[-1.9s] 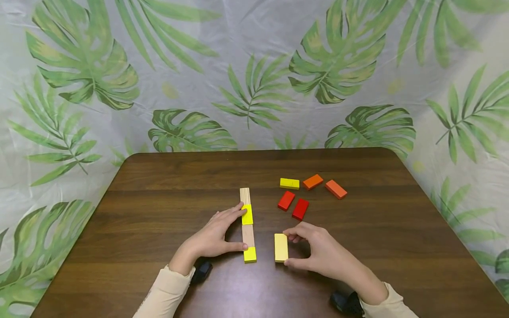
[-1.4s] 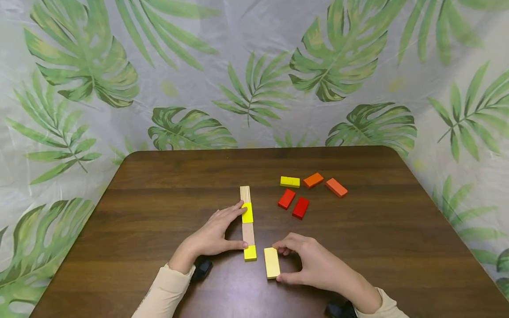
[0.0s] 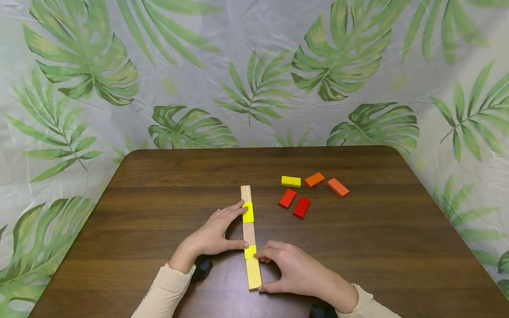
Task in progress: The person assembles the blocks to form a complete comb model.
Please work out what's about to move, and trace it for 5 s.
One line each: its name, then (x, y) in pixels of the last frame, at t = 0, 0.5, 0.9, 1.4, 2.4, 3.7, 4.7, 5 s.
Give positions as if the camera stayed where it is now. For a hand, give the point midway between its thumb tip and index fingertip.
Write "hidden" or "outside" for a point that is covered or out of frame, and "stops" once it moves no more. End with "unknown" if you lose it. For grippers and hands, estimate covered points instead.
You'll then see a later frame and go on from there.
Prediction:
right hand: (260, 273) (258, 273) (258, 274) (257, 274) (258, 265) (267, 245) (299, 178) (297, 177)

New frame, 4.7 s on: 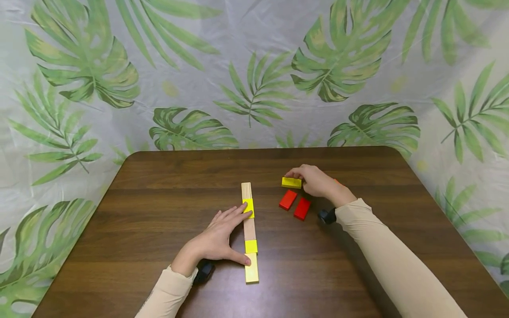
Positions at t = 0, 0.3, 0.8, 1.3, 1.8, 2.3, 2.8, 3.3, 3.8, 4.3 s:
bright yellow block: (292, 183) (291, 182) (286, 181) (285, 179) (283, 179) (286, 178) (286, 178) (285, 185) (279, 202) (274, 226)
right hand: (299, 179) (298, 178) (292, 178) (290, 179) (289, 179) (291, 178) (293, 179) (290, 186) (286, 203) (281, 227)

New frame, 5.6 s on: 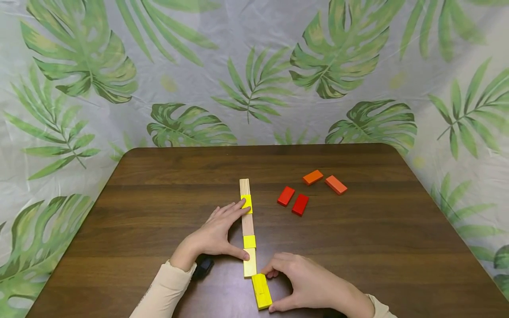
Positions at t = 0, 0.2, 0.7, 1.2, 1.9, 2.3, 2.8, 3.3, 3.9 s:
bright yellow block: (262, 292) (260, 296) (257, 293) (254, 293) stops
right hand: (268, 291) (267, 295) (264, 294) (263, 295) (261, 293) (260, 294) (261, 294) (260, 290) (287, 228)

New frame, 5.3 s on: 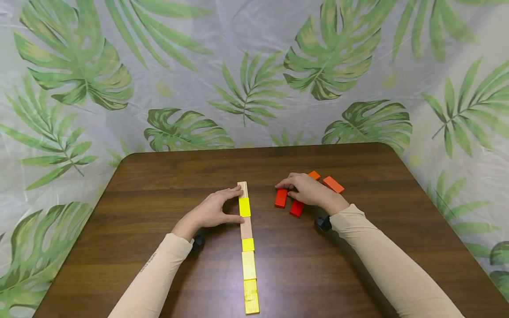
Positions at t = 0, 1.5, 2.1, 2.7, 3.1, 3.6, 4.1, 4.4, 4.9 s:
red block: (281, 198) (268, 188) (259, 184) stops
right hand: (285, 190) (278, 187) (269, 185) (267, 184) (267, 184) (267, 184) (268, 184) (270, 183) (296, 173)

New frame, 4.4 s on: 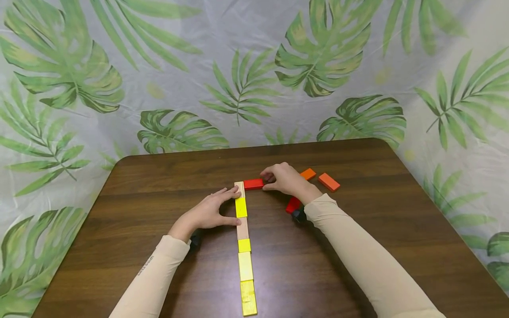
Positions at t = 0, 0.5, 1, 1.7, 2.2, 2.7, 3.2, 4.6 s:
orange block: (307, 175) (307, 175) (307, 175) (306, 175) (304, 175) (302, 173) (300, 172) (271, 187)
right hand: (266, 182) (291, 171) (308, 172) (314, 173) (312, 173) (311, 173) (309, 172) (281, 187)

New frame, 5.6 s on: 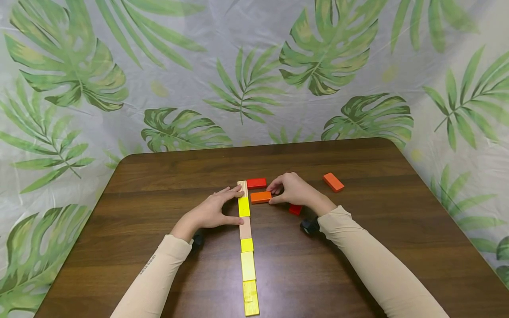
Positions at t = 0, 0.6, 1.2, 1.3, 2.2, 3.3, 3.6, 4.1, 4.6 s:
right hand: (272, 197) (269, 198) (270, 199) (270, 199) (280, 195) (304, 201) stops

